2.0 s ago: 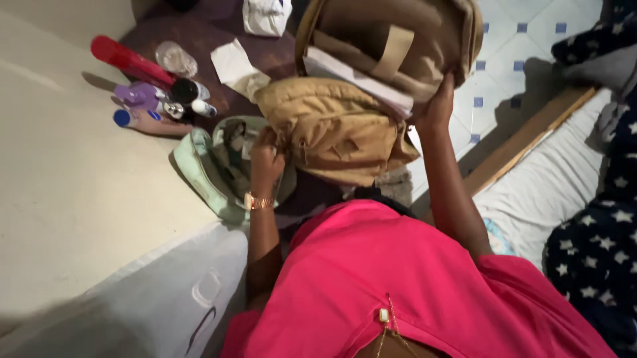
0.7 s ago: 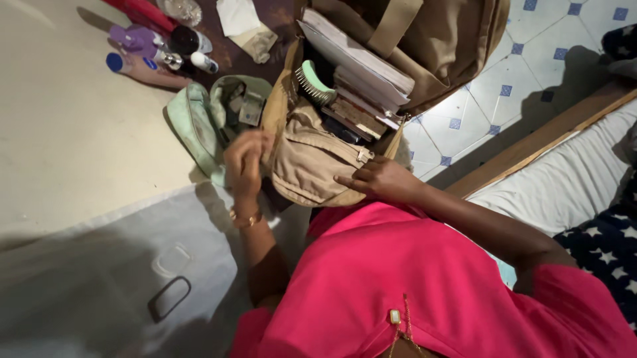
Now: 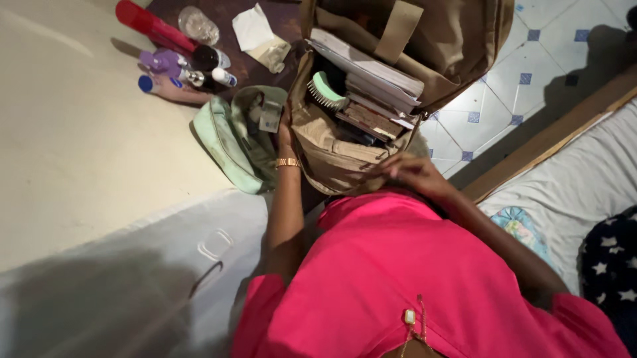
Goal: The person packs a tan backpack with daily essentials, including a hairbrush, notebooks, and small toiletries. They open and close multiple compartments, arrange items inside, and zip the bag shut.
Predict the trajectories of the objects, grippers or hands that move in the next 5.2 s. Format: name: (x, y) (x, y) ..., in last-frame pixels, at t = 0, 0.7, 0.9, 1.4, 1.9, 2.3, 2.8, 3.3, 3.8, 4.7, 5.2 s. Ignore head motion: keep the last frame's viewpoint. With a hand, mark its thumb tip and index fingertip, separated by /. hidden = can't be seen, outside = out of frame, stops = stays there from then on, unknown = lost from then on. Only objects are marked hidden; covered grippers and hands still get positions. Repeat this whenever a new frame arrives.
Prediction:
tan backpack: (383, 85) (401, 83) (399, 86) (392, 69) (392, 69) (392, 69) (402, 63) (419, 47) (413, 56) (418, 61) (406, 61)
mint green hairbrush: (325, 91) (325, 91) (325, 91) (325, 91) (322, 66) (566, 112) (586, 105) (553, 70) (516, 64) (502, 57) (480, 67)
left hand: (284, 104)/(294, 99) (295, 75)/(312, 72) (309, 77)/(320, 86) (306, 86)/(301, 73) (346, 96)/(315, 58) (449, 146)/(452, 96) (411, 73)/(393, 63) (453, 96)/(453, 64) (444, 120)/(447, 116) (460, 120)/(461, 107) (450, 115)/(449, 109)
right hand: (397, 176)/(385, 169) (434, 126)/(417, 123) (429, 127)/(411, 123) (447, 124)/(461, 115) (403, 129)/(442, 99) (449, 168)/(518, 122) (515, 113)/(564, 80) (496, 105)/(542, 84) (474, 93)/(502, 74) (492, 100)/(483, 54) (479, 91)/(461, 59)

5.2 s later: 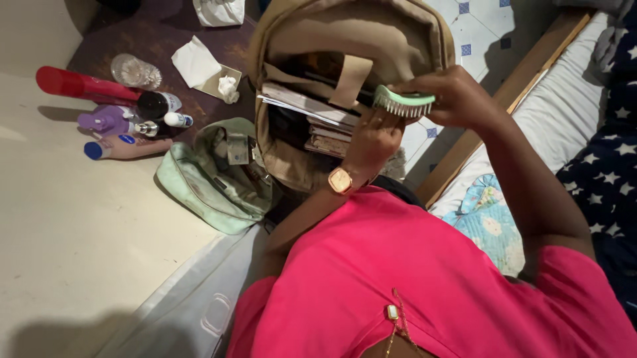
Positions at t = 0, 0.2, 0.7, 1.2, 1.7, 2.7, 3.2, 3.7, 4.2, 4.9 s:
tan backpack: (343, 85) (347, 80) (348, 85) (351, 88) (355, 80) (356, 83) (360, 83) (356, 90) (355, 78) (352, 83)
mint green hairbrush: (403, 101) (397, 100) (405, 109) (391, 124) (388, 102) (381, 108) (390, 102) (390, 102) hidden hidden
left hand: (397, 129)/(395, 123) (392, 139)/(397, 121) (395, 143)/(394, 135) (394, 148)/(388, 154) (394, 131)/(393, 133) (397, 131)/(399, 131) (285, 137)/(274, 151) (301, 149)/(295, 171) (285, 137)/(279, 161) (289, 137)/(287, 158)
right hand: (417, 106)/(391, 81) (418, 120)/(389, 76) (430, 125)/(389, 94) (413, 129)/(375, 115) (408, 104)/(391, 92) (399, 110)/(394, 106) (405, 128)/(420, 103) (423, 64)/(449, 41) (443, 50)/(442, 52) (339, 71)/(359, 44)

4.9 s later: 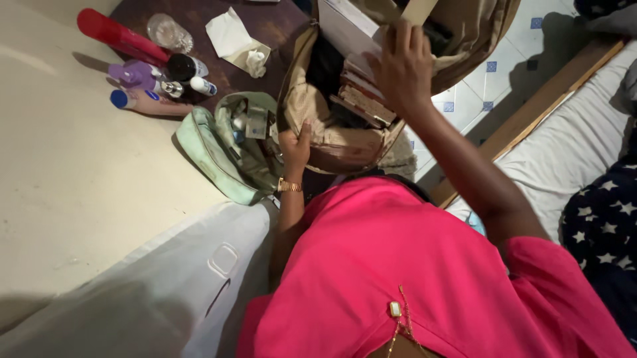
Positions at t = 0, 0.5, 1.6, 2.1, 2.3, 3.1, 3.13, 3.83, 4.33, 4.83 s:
tan backpack: (378, 68) (378, 64) (390, 71) (391, 69) (392, 69) (396, 58) (396, 58) (383, 58) (375, 61) (375, 57)
left hand: (308, 118)/(303, 140) (303, 120)/(300, 142) (313, 103)/(285, 86) (313, 99)/(288, 91) (304, 99)/(298, 94) (296, 73)/(294, 76) (296, 72)/(294, 75) (307, 40)/(296, 38) (314, 128)/(305, 144) (299, 109)/(300, 114)
right hand: (367, 54)/(390, 28) (398, 57)/(414, 45) (337, 117)/(338, 91) (338, 119)/(334, 101) (327, 119)/(324, 115) (325, 81)/(327, 73) (325, 82)/(324, 74) (521, 32)/(534, 17) outside outside

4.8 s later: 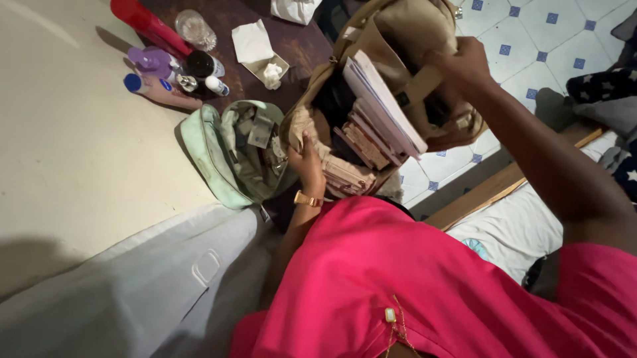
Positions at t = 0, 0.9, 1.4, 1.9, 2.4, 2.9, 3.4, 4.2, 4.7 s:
left hand: (305, 133)/(304, 138) (292, 106)/(294, 107) (316, 106)/(292, 94) (285, 129)/(279, 116) (286, 126)/(283, 129) (262, 109)/(277, 101) (283, 123)/(272, 115) (319, 97)/(298, 76) (308, 90)/(301, 77)
right hand: (426, 57)/(437, 56) (463, 75)/(452, 77) (446, 84)/(495, 43) (421, 148)/(430, 142) (358, 171)/(359, 164) (343, 154)/(340, 143) (334, 155)/(329, 144) (345, 163)/(339, 157) (337, 167)/(336, 159)

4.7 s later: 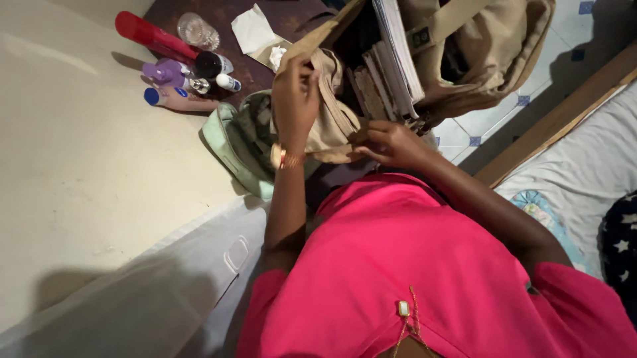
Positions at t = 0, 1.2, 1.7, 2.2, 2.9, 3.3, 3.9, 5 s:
tan backpack: (410, 68) (419, 42) (396, 45) (385, 61) (391, 62) (389, 67) (382, 88) (404, 66)
left hand: (315, 71)/(306, 59) (317, 61)/(314, 37) (295, 85)/(289, 61) (348, 111)/(330, 85) (372, 9)/outside unknown

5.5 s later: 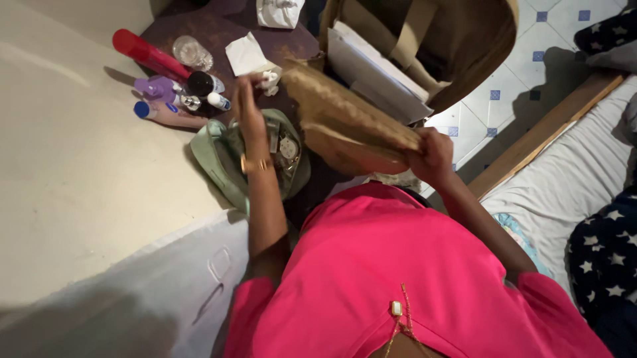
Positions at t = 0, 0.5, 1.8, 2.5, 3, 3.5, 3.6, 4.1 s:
tan backpack: (393, 85) (395, 78) (366, 88) (373, 91) (380, 91) (367, 92) stops
left hand: (246, 79)/(265, 79) (326, 32)/(326, 24) (285, 86)/(287, 72) (291, 100)/(302, 96) (334, 116)/(331, 118) (310, 132)/(307, 125) (305, 138)/(295, 128) (299, 145)/(302, 147)
right hand: (409, 144)/(415, 136) (410, 153)/(414, 152) (440, 89)/(442, 73) (382, 122)/(408, 125) (369, 131)/(387, 132) (376, 138)/(376, 129) (362, 142)/(377, 130) (345, 136)/(361, 118)

